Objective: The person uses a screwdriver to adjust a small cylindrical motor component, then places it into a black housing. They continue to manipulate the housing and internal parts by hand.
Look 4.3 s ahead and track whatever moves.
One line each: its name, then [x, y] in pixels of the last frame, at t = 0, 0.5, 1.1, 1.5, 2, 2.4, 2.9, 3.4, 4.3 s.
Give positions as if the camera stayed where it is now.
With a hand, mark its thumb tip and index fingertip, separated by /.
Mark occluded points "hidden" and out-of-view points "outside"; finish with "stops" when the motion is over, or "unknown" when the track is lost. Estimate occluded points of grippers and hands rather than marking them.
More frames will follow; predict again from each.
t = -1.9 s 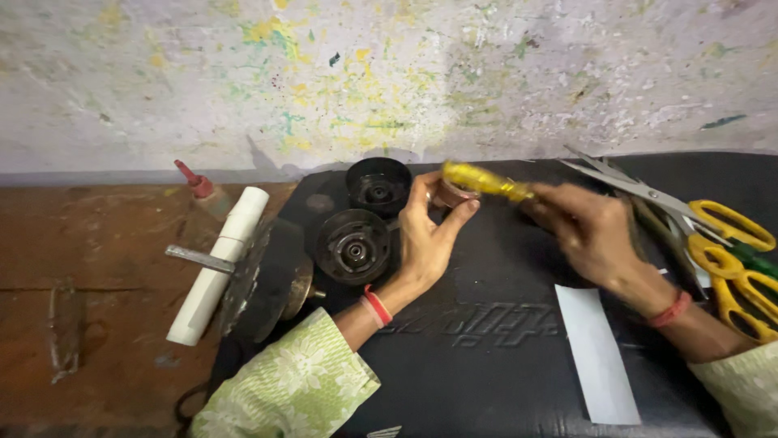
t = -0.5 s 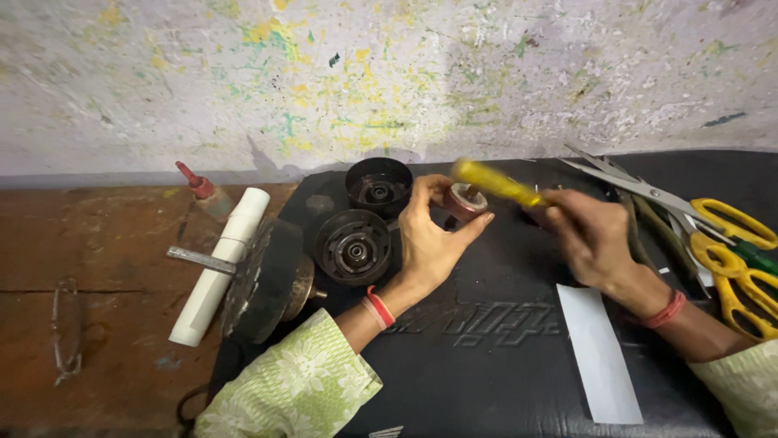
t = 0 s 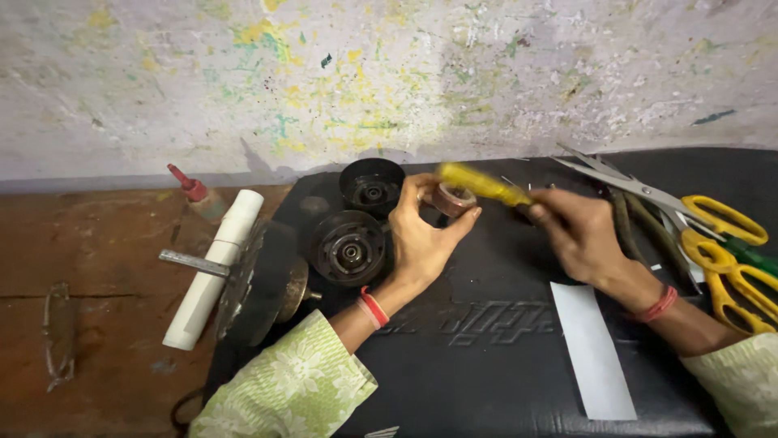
yellow-handled screwdriver: [524, 201] [561, 157] [537, 186] [536, 191] [543, 185] [517, 201] [593, 144] [619, 158] [603, 159]
small cylindrical motor rotor with shaft: [452, 201] [447, 201] [437, 196] [452, 201] [456, 202] [452, 204] [459, 205] [475, 212] [478, 225]
left hand: [476, 207]/[444, 181] [472, 210]/[435, 185] [461, 202]/[426, 173] [477, 213]/[427, 168] [477, 220]/[436, 157] [475, 220]/[435, 159] [477, 221]/[446, 171] [490, 232]/[478, 190] [491, 245]/[480, 204]
right hand: [537, 209]/[534, 197] [567, 179]/[556, 183] [546, 195]/[542, 186] [547, 197]/[544, 183] [553, 192]/[550, 180] [536, 210]/[534, 192] [594, 157]/[579, 177] [588, 165]/[573, 170] [574, 172]/[568, 173]

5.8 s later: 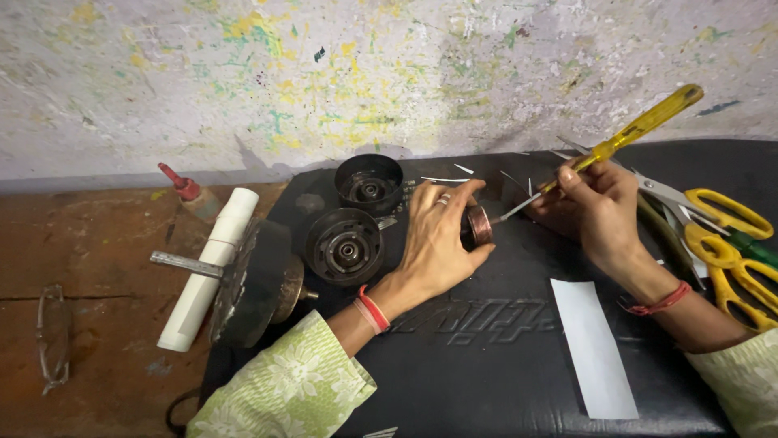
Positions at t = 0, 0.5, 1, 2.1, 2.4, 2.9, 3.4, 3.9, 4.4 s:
left hand: [488, 246]/[481, 182] [493, 243]/[478, 184] [489, 248]/[479, 184] [491, 256]/[486, 187] [491, 254]/[486, 188] [491, 256]/[491, 188] [491, 254]/[484, 187] [492, 244]/[477, 193] [492, 235]/[468, 195]
right hand: [565, 168]/[559, 173] [560, 172]/[558, 175] [563, 171]/[558, 175] [570, 165]/[564, 170] [560, 170]/[556, 174] [570, 166]/[562, 171] [564, 171]/[559, 175] [571, 166]/[568, 171] [552, 182]/[554, 179]

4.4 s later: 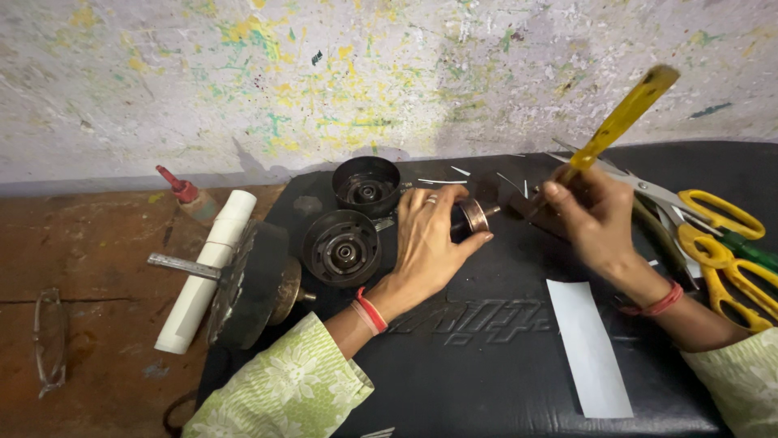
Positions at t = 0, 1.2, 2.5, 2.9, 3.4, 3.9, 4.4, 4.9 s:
yellow-handled screwdriver: [580, 162] [640, 175] [559, 279] [567, 289] [572, 284] [595, 259] [525, 211] [533, 248]
small cylindrical motor rotor with shaft: [472, 217] [470, 214] [471, 210] [473, 215] [472, 214] [474, 215] [475, 219] [485, 229]
left hand: [489, 236]/[465, 197] [486, 229]/[464, 204] [482, 229]/[473, 182] [484, 231]/[476, 185] [482, 230]/[476, 187] [483, 230]/[479, 187] [483, 236]/[481, 190] [487, 253]/[491, 196]
right hand: [548, 184]/[549, 181] [563, 178]/[571, 177] [512, 244]/[517, 237] [512, 252]/[522, 247] [515, 247]/[527, 244] [520, 239]/[532, 240] [519, 229]/[529, 214] [513, 220]/[527, 197]

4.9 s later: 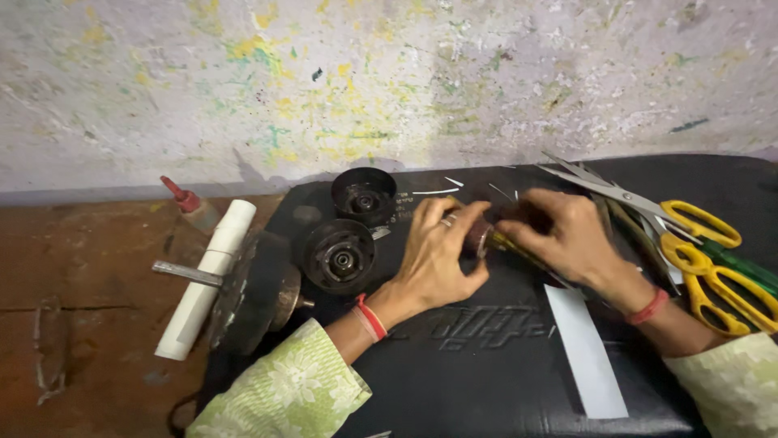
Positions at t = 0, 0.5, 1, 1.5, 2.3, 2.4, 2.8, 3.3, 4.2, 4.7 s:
yellow-handled screwdriver: [525, 254] [525, 254] [525, 254] [525, 254] [525, 254] [525, 254] [525, 254] [527, 200] [543, 196] [527, 283]
small cylindrical motor rotor with shaft: [478, 236] [487, 238] [573, 193] stops
round black motor housing cup: [363, 197] [363, 197] [367, 198] [412, 198] [479, 220] [481, 215] [462, 196] [454, 200] [452, 204] [448, 210]
left hand: [480, 260]/[483, 205] [423, 195]/[395, 151] [412, 209]/[360, 155] [431, 231]/[414, 139] [489, 263]/[455, 158] [483, 260]/[439, 170] [459, 231]/[444, 192] [454, 231]/[436, 180] [443, 214]/[431, 176] [457, 216]/[432, 177]
right hand: [505, 228]/[517, 206] [482, 258]/[482, 215] [563, 208]/[574, 178] [501, 244]/[524, 211] [515, 217]/[508, 212] [519, 212]/[514, 210] [516, 209]/[519, 207] [541, 207]/[534, 202] [532, 192]/[541, 208] [524, 232]/[527, 208]

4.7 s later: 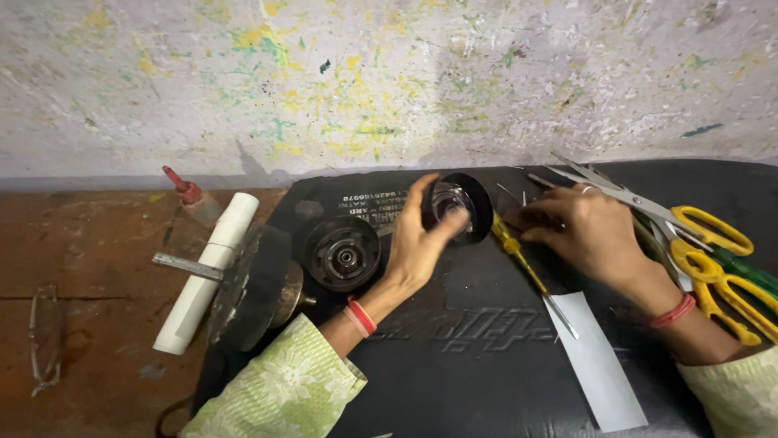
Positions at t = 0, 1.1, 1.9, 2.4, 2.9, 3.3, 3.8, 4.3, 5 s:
reddish-brown sandpaper strip: [525, 220] [462, 190] [470, 186] [475, 183] [456, 187] hidden hidden hidden hidden
left hand: [464, 216]/[439, 176] [474, 246]/[447, 169] [474, 247]/[449, 169] [475, 246]/[449, 168] [476, 246]/[449, 169] [476, 241]/[451, 169] [476, 246]/[449, 169] stops
right hand: [530, 234]/[534, 210] [460, 221]/[449, 196] [478, 219]/[463, 196] [488, 205]/[478, 178] [477, 228]/[457, 197] [469, 228]/[448, 204] [474, 226]/[449, 199] [480, 225]/[453, 192] [489, 223]/[460, 192]

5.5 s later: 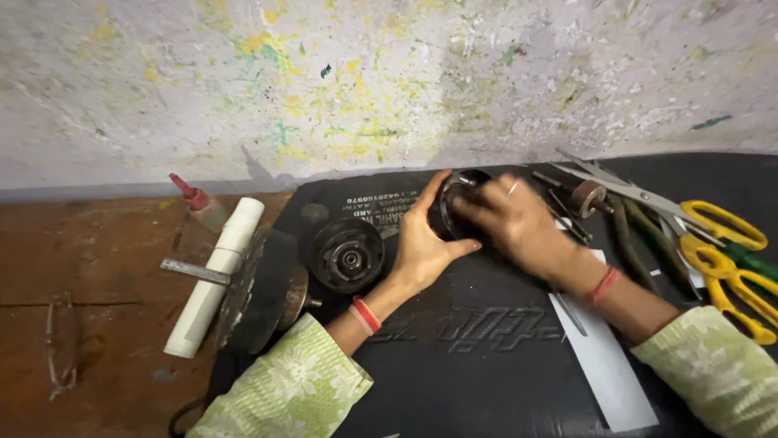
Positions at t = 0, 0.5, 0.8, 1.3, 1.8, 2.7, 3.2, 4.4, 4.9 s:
left hand: [482, 245]/[454, 169] [474, 240]/[445, 163] [477, 240]/[447, 163] [477, 239]/[445, 163] [476, 239]/[448, 169] [455, 205]/[438, 165] [469, 215]/[452, 176] [458, 210]/[445, 165] [459, 206]/[460, 171]
right hand: [487, 227]/[458, 199] [489, 199]/[473, 179] [487, 209]/[465, 192] [483, 203]/[477, 194] [463, 214]/[464, 191] [474, 213]/[461, 196] [474, 221]/[475, 202] [479, 219]/[478, 198] [472, 228]/[474, 208]

